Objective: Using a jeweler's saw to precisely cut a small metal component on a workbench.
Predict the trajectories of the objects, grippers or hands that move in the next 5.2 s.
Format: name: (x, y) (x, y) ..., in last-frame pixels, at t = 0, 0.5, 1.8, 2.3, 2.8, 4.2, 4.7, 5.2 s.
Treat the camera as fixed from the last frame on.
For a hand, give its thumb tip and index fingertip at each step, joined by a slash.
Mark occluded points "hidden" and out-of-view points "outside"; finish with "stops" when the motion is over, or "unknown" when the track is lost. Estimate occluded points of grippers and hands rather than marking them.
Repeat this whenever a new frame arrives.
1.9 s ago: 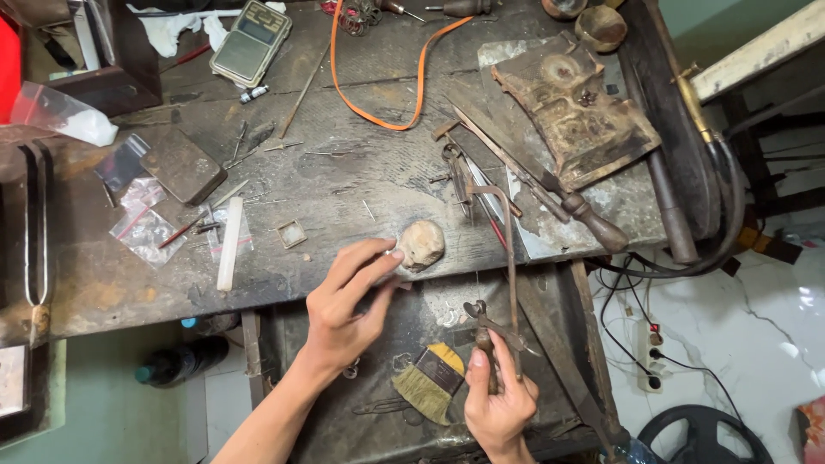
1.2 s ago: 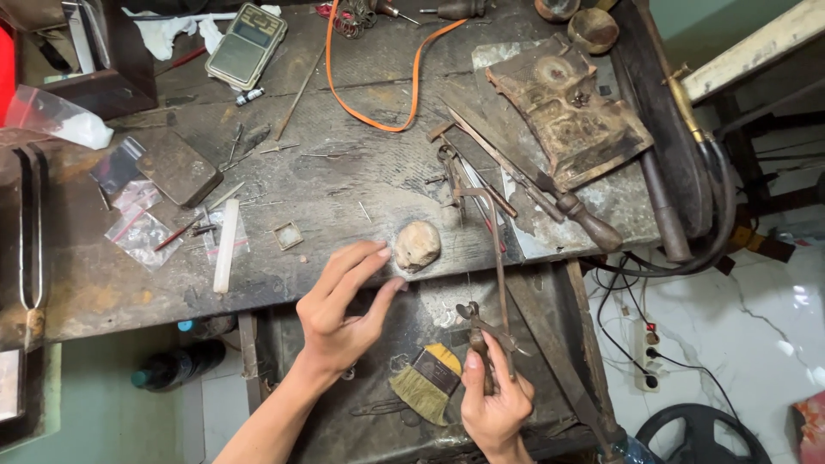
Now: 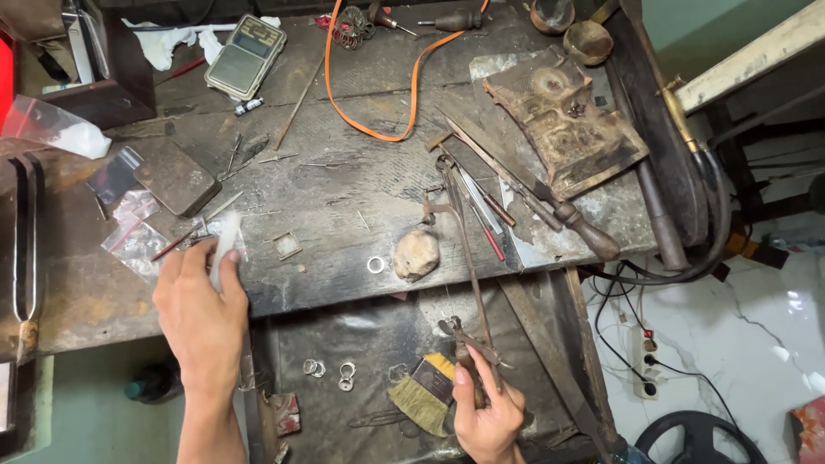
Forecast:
jeweler's saw: (474, 284) (425, 313) (466, 289) (478, 285) (453, 274) (428, 262) (431, 267) (438, 289)
small silver ring: (375, 264) (375, 264) (375, 264) (393, 264) (393, 268) (394, 263) (393, 263) hidden
white wax stick: (226, 247) (384, 323) (204, 261) (212, 259) stops
left hand: (225, 254)/(215, 243) (402, 351)/(397, 309) (277, 249)/(269, 223) (399, 273)/(399, 259) (393, 274)/(398, 263) (386, 264)/(391, 266) (381, 265)/(392, 264) (378, 265)/(390, 266)
right hand: (460, 375)/(471, 351) (439, 388)/(448, 371) (454, 384)/(463, 359) (457, 380)/(468, 355) (441, 368)/(449, 339) (421, 347)/(423, 320) (423, 354)/(425, 324) (436, 382)/(436, 354)

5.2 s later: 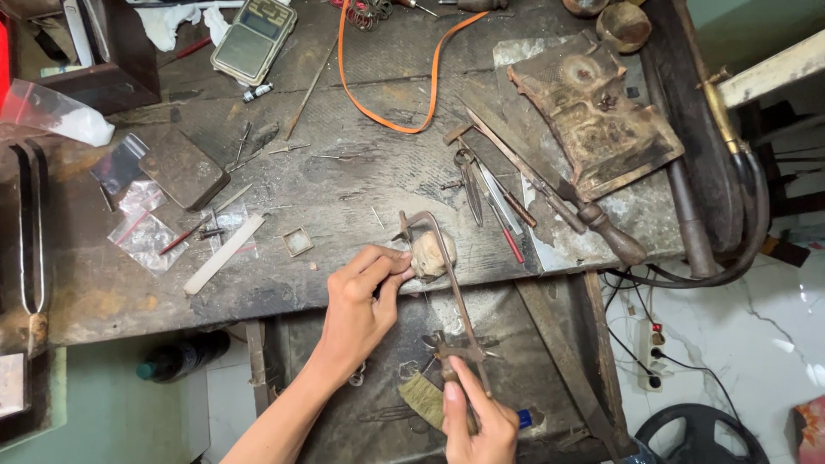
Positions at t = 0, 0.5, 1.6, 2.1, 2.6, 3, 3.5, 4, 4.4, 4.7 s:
jeweler's saw: (456, 291) (454, 280) (458, 294) (452, 277) (454, 293) (454, 289) (457, 294) (453, 284) (448, 275) (447, 270)
right hand: (452, 387)/(453, 358) (443, 373)/(447, 341) (449, 390)/(454, 361) (443, 372)/(445, 339) (447, 389)/(449, 357) (446, 391)/(449, 359) (445, 393)/(449, 363) (442, 381)/(446, 347) (438, 369)/(442, 335) (438, 358)/(441, 328)

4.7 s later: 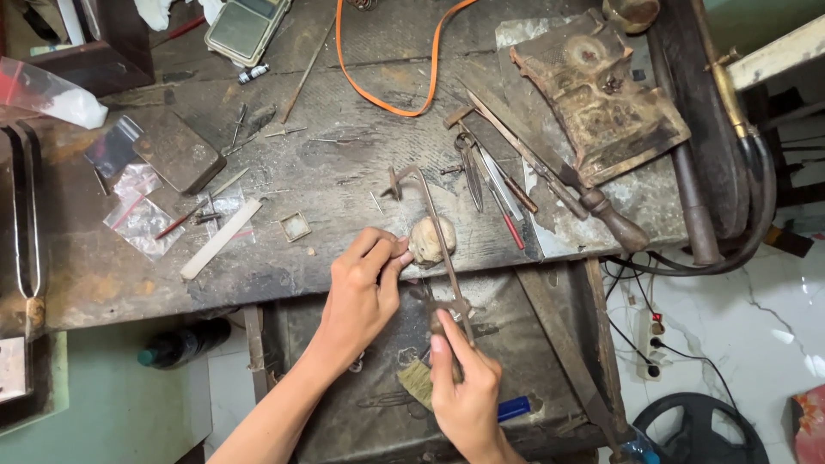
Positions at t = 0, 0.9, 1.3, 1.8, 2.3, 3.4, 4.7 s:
jeweler's saw: (446, 255) (450, 271) (451, 265) (446, 253) (450, 276) stops
right hand: (437, 343)/(439, 313) (439, 363)/(443, 333) (440, 362)/(446, 331) (439, 347)/(440, 315) (440, 372)/(444, 342) stops

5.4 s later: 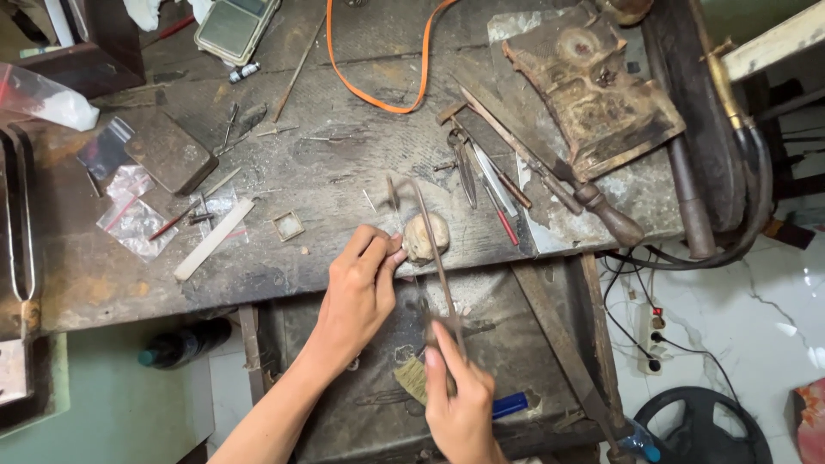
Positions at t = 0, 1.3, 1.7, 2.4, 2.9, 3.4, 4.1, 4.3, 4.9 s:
jeweler's saw: (437, 260) (439, 256) (439, 270) (519, 265) (516, 264) stops
left hand: (397, 250)/(393, 263) (397, 249)/(389, 266) (396, 250)/(390, 267) (393, 251)/(396, 246) (394, 253)/(396, 246) (394, 256)/(395, 247) (403, 260)/(401, 243) (402, 259)/(401, 240) (397, 256)/(392, 227)
right hand: (429, 358)/(436, 327) (428, 351)/(433, 320) (427, 365)/(431, 338) (478, 353)/(492, 330) stops

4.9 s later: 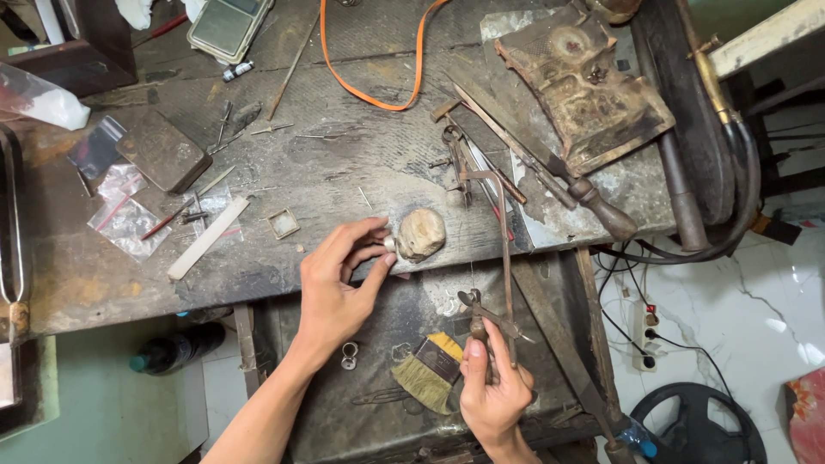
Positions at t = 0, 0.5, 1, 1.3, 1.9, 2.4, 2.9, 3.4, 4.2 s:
jeweler's saw: (507, 260) (492, 269) (432, 247) (433, 245) (436, 249) (446, 264) (434, 225) (428, 229) (433, 236)
left hand: (392, 253)/(387, 224) (409, 251)/(399, 245) (396, 246)/(399, 241) (394, 245)/(400, 240) (393, 245)/(401, 242) (394, 245)/(400, 244) (392, 246)/(402, 239) (392, 246)/(400, 239) (395, 245)/(400, 248)
right hand: (474, 349)/(487, 324) (462, 362)/(471, 338) (434, 341)/(438, 314) (433, 340)/(437, 313) (442, 344)/(444, 314) (454, 364)/(454, 333) (436, 323)/(438, 295) (428, 327)/(432, 298) (433, 334)/(435, 305)

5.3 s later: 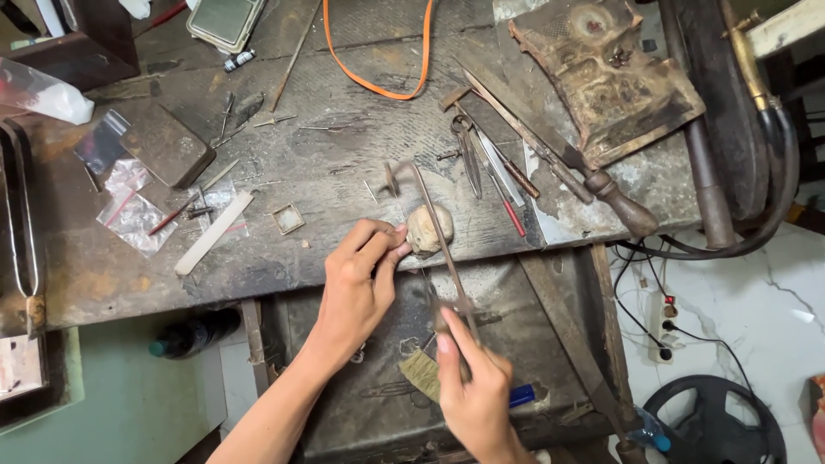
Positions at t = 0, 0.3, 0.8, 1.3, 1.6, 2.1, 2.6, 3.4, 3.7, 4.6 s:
jeweler's saw: (442, 242) (453, 261) (453, 261) (456, 266) (453, 263) (441, 240) (438, 227) (436, 221) (450, 263) (439, 228)
right hand: (442, 344)/(446, 313) (451, 369)/(454, 336) (449, 367)/(453, 337) (453, 371)/(456, 340) (448, 368)/(452, 338) (441, 340)/(443, 308) (435, 328)/(438, 296) (434, 329)/(437, 297) (441, 366)/(447, 336) (435, 331)/(440, 296)

